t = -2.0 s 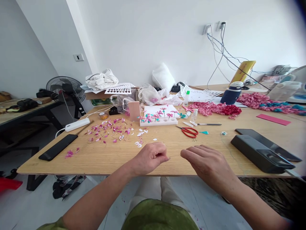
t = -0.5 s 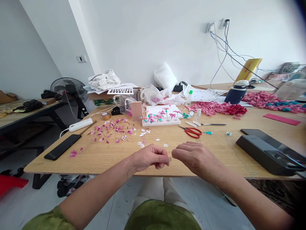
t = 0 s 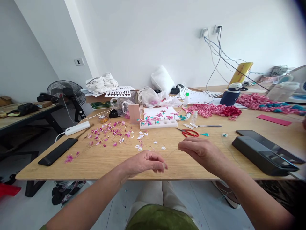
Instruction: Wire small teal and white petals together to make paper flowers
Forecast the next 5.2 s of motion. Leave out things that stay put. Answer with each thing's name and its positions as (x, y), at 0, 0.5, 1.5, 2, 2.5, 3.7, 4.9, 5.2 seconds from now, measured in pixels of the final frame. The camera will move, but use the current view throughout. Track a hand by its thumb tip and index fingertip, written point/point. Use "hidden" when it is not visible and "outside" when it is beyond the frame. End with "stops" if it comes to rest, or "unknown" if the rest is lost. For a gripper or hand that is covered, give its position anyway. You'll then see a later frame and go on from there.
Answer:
left hand: (165, 163)/(164, 165) (175, 156)/(171, 158) (170, 154)/(169, 159) (166, 157)/(167, 163) (167, 155)/(168, 162) (173, 163)/(174, 171) (169, 162)/(170, 169) (167, 160)/(168, 167)
right hand: (184, 147)/(184, 154) (176, 149)/(176, 156) (178, 152)/(179, 159) (178, 147)/(180, 153) (174, 152)/(171, 150) (178, 150)/(178, 155) (176, 150)/(177, 155) (185, 146)/(185, 147)

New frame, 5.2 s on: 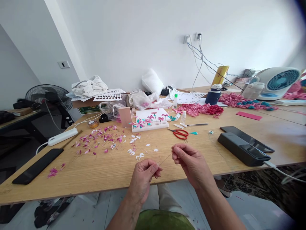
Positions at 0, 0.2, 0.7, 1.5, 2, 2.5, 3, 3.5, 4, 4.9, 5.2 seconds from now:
left hand: (158, 163)/(160, 171) (157, 163)/(160, 169) (160, 166)/(161, 174) (158, 164)/(158, 171) (158, 162)/(157, 165) (157, 161)/(159, 164) (158, 162)/(156, 171) (159, 165)/(157, 175) (159, 166)/(157, 176) (158, 165)/(155, 174) (156, 160)/(153, 168)
right hand: (175, 147)/(175, 149) (181, 147)/(179, 145) (166, 154)/(165, 157) (166, 154)/(167, 159) (167, 153)/(167, 158) (166, 154)/(166, 159) (168, 153)/(168, 159) (168, 153)/(169, 159) (168, 152)/(170, 158) (172, 151)/(173, 156) (180, 148)/(178, 144)

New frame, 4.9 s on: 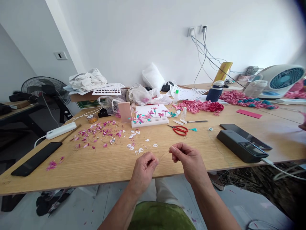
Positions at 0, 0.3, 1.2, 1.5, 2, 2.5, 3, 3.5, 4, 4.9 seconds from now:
thin gold wire: (164, 155) (163, 153) (162, 158) (161, 153) (157, 144) (158, 146) stops
left hand: (157, 160)/(154, 168) (155, 155)/(152, 163) (161, 159)/(158, 167) (159, 152)/(157, 158) (154, 141)/(154, 144) (156, 148)/(159, 151) (154, 146)/(152, 151) (156, 150)/(153, 148) (156, 148)/(154, 146) (160, 147)/(157, 151)
right hand: (171, 147)/(172, 152) (180, 144)/(178, 140) (166, 159)/(165, 165) (164, 153)/(164, 159) (159, 145)/(161, 149) (158, 147)/(162, 151) (158, 148)/(160, 151) (158, 148)/(160, 152) (160, 147)/(161, 152) (162, 148)/(161, 154)

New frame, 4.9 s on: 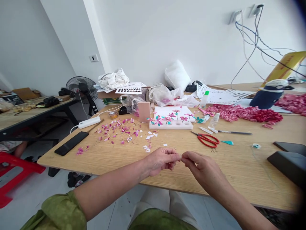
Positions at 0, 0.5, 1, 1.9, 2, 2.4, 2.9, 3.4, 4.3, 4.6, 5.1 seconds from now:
thin gold wire: (181, 158) (180, 166) (179, 163) (179, 163) (179, 163) (179, 162) (185, 158) (194, 162) (193, 162) (191, 157) (169, 136)
small white paper petal: (175, 152) (175, 152) (175, 152) (175, 152) (175, 152) (175, 152) (175, 152) (175, 152) (175, 150) (175, 149) (167, 138)
left hand: (183, 158)/(179, 161) (180, 168)/(178, 168) (178, 164)/(176, 164) (179, 161)/(177, 164) (177, 161)/(175, 164) (181, 160)/(176, 161) (177, 155)/(175, 154) (174, 153)/(174, 151) (172, 151)/(176, 153) (174, 150)/(175, 151) (169, 140)/(167, 140)
right hand: (184, 158)/(183, 165) (184, 162)/(182, 169) (182, 162)/(181, 168) (183, 164)/(181, 170) (184, 164)/(181, 170) (185, 162)/(182, 168) (192, 160)/(190, 164) (201, 163)/(199, 167) (199, 164)/(198, 169) (197, 158)/(196, 163) (171, 136)/(171, 139)

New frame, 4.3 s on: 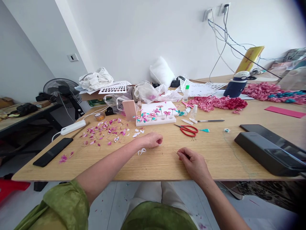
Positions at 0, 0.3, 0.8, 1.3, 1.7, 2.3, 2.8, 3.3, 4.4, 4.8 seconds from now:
thin gold wire: (175, 152) (172, 148) (153, 132) (150, 136) (151, 139) (150, 140) (150, 140) (147, 137) (152, 140) (152, 138)
small white paper petal: (159, 144) (159, 143) (150, 134) (147, 134) (149, 139) (149, 140) (149, 139) (150, 139) (152, 140) (149, 137)
left hand: (157, 145)/(160, 146) (158, 144)/(159, 145) (152, 135)/(150, 135) (148, 135)/(146, 137) (149, 140)/(146, 140) (149, 141)/(147, 141) (149, 141)/(147, 141) (147, 132)/(146, 136) (150, 141)/(156, 140) (149, 138)/(153, 138)
right hand: (180, 153)/(179, 158) (177, 149)/(177, 153) (155, 131)/(155, 134) (153, 136)/(153, 139) (154, 139)/(153, 142) (154, 140)/(151, 144) (153, 140)/(152, 143) (152, 138)/(153, 141) (153, 139)/(156, 142) (154, 139)/(156, 141)

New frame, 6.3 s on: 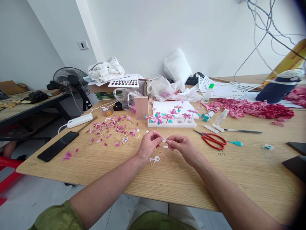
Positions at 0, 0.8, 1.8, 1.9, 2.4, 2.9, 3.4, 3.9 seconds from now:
small white paper petal: (164, 141) (167, 140) (166, 147) (167, 147) (167, 144) (166, 145) (166, 143) (165, 138)
left hand: (164, 138)/(161, 139) (162, 135)/(167, 140) (166, 145)/(167, 148) (167, 145)/(167, 148) (167, 143)/(167, 145) (168, 144)/(168, 147) (167, 143)/(167, 145) (166, 138)/(166, 140)
right hand: (167, 142)/(168, 146) (169, 141)/(171, 146) (171, 146)/(169, 149) (171, 145)/(169, 148) (171, 144)/(169, 145) (170, 143)/(171, 148) (171, 141)/(171, 144) (168, 138)/(169, 139)

